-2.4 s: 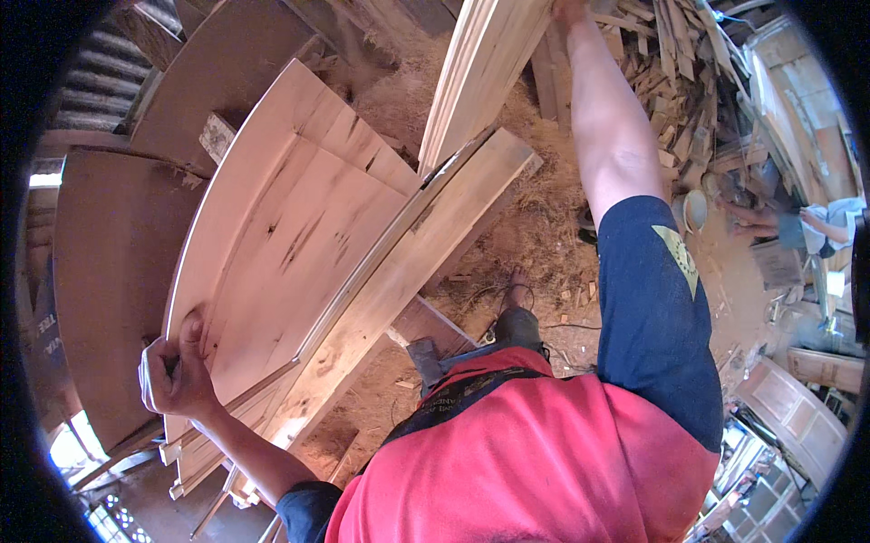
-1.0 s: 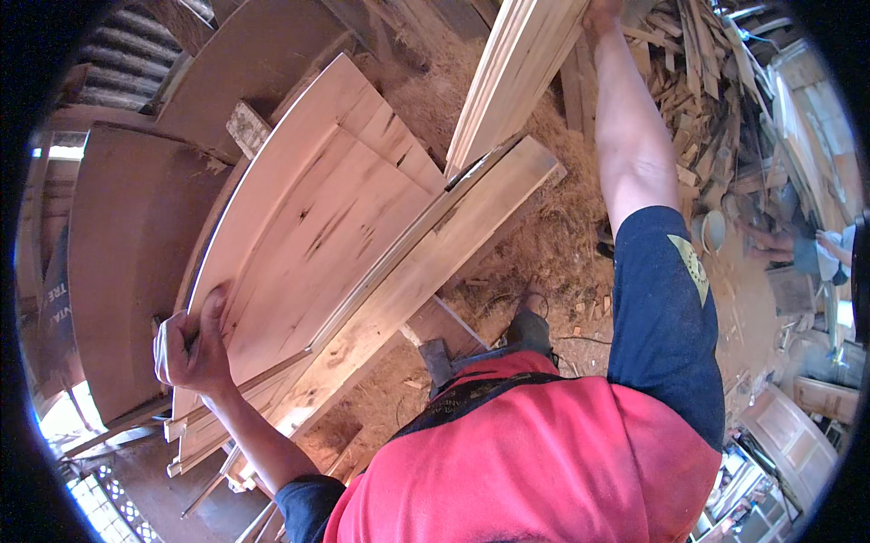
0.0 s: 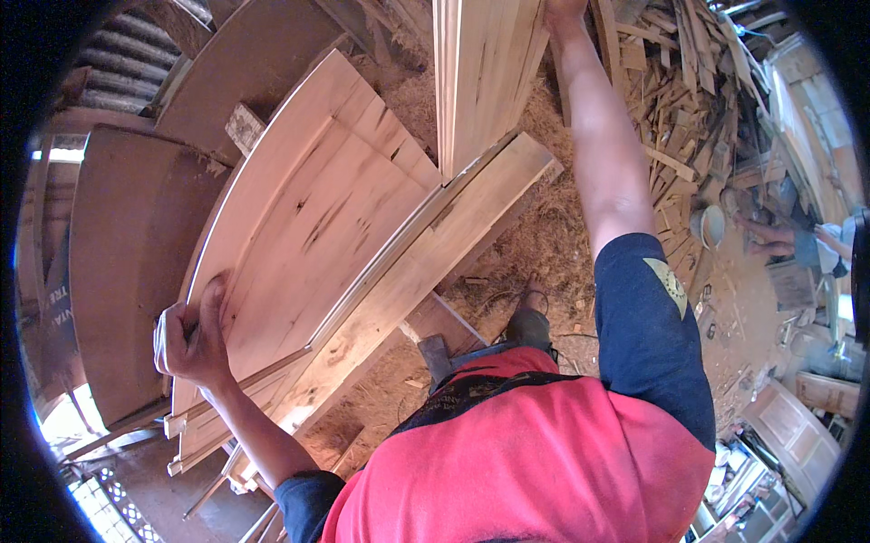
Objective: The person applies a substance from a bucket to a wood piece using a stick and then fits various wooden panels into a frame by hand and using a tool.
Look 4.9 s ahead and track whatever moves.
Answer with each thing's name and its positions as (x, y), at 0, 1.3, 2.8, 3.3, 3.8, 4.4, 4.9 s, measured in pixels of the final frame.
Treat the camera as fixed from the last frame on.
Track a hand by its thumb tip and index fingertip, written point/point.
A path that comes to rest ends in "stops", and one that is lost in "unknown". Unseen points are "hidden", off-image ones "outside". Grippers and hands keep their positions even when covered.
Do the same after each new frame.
large wooden door panel: (314, 224) (329, 211) (347, 227) (350, 231) (324, 257) (306, 296) (314, 274)
thick grooved wooden rail with tenon: hidden (457, 72) (431, 132) stops
left hand: (212, 281)/(194, 315) (235, 266)/(213, 300) (249, 322)/(224, 302) (251, 323)/(224, 301) (200, 367)/(180, 366) (215, 392)/(173, 429) (210, 387)/(180, 425)

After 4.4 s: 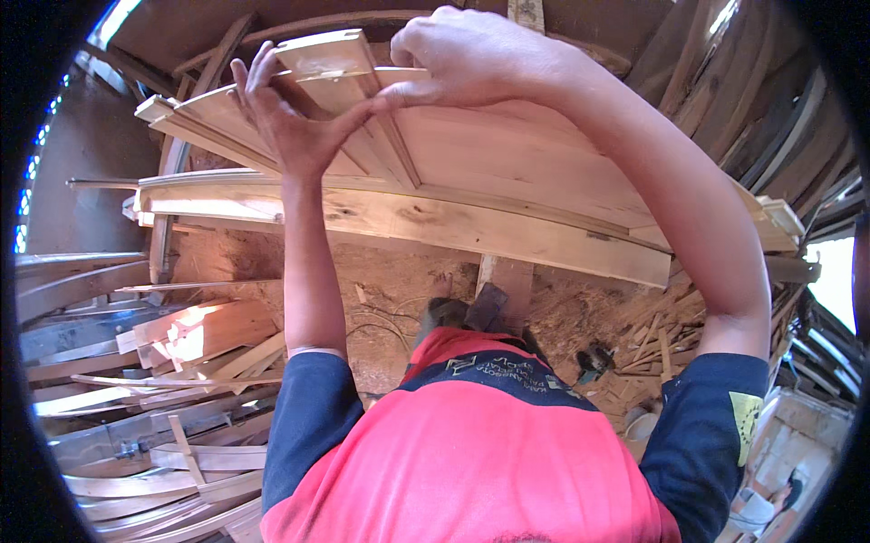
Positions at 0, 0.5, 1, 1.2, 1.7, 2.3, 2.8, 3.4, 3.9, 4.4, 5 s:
large wooden door panel: (517, 163) (538, 162) (566, 153) (557, 156) (536, 155) (534, 155) (533, 155) (524, 152) (565, 170) (578, 153) (569, 148)
dark heavy-headed hammer: (487, 307) (487, 307) (487, 307) (487, 307) (487, 307) (487, 307) (487, 307) (487, 307) (487, 307) (503, 312) (714, 255)
left hand: (382, 100)/(277, 52) (402, 90)/(297, 60) (401, 85)/(301, 54) (398, 91)/(302, 56) (394, 94)/(304, 56) (392, 91)/(298, 59) (391, 86)/(297, 54) (391, 95)/(302, 64) (377, 94)/(282, 67) (551, 80)/(517, 76) (538, 75)/(492, 79)
right hand: (407, 83)/(432, 61) (418, 106)/(423, 78) (433, 83)/(450, 52) (421, 92)/(428, 74) (412, 94)/(427, 73) (412, 97)/(424, 73) (408, 92)/(417, 73) (393, 103)/(410, 71) (510, 314)/(512, 300) (511, 344)/(521, 329) (703, 272)/(707, 270)

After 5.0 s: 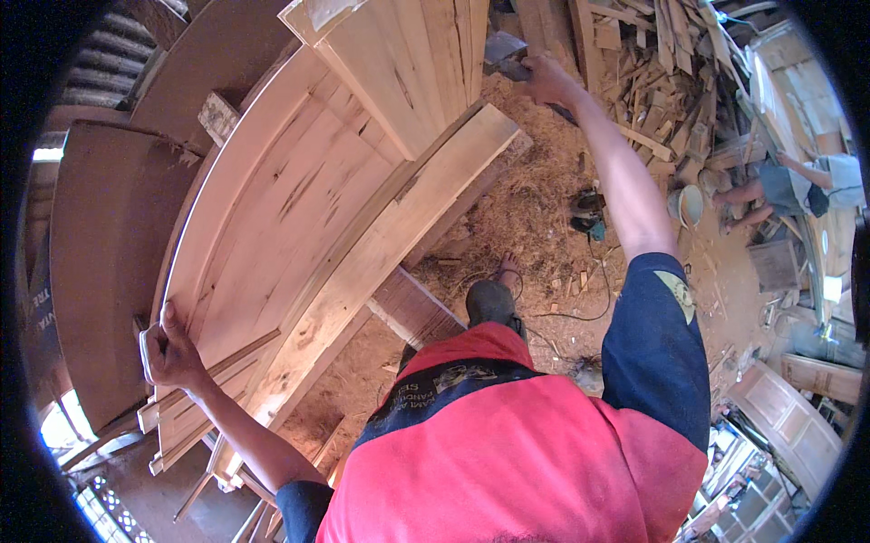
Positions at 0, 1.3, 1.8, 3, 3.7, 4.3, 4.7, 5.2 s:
large wooden door panel: (279, 210) (267, 243) (217, 335) stops
dark heavy-headed hammer: (506, 54) (510, 140) (414, 311) (405, 344) hidden hidden hidden hidden
left hand: (167, 300)/(170, 330) (176, 298)/(165, 321) (220, 342)/(187, 358) (353, 379)/(358, 379) (326, 440)/(332, 438) (432, 465)/(441, 462) (363, 498)/(374, 497) (345, 507)/(350, 503)
right hand: (521, 78)/(528, 68) (511, 177)/(520, 158) (448, 333)/(450, 299) (349, 321)/(347, 313) (287, 423)/(285, 418) (276, 498)/(273, 496) (262, 518)/(262, 510) (280, 521)/(278, 512)

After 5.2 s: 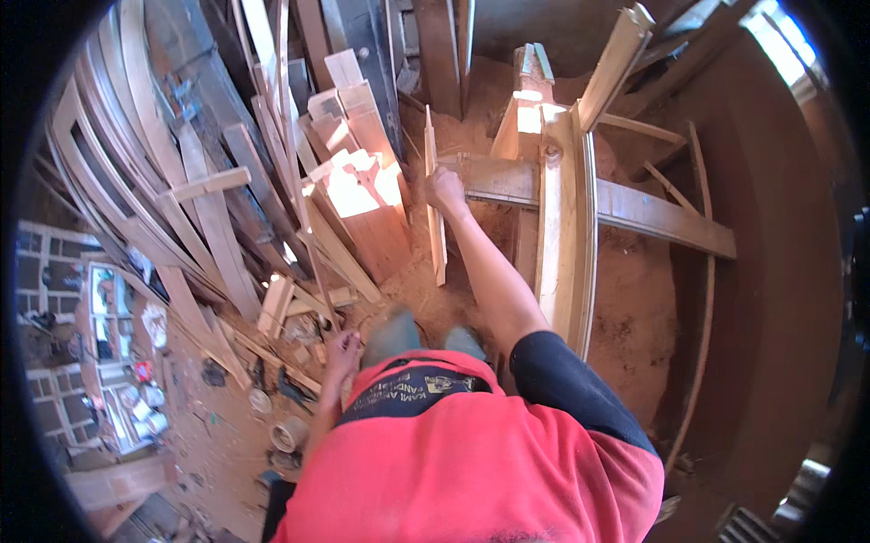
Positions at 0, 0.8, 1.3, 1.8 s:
shorter beveled wooden panel: (435, 204) (475, 317) (442, 324) (377, 351)
left hand: (357, 333)/(358, 337) (356, 260)/(352, 264) (373, 282)/(371, 288) (386, 316)/(382, 323)
right hand: (424, 176)/(438, 180) (482, 325)/(496, 319) (422, 367)/(432, 358) (357, 419)/(363, 410)

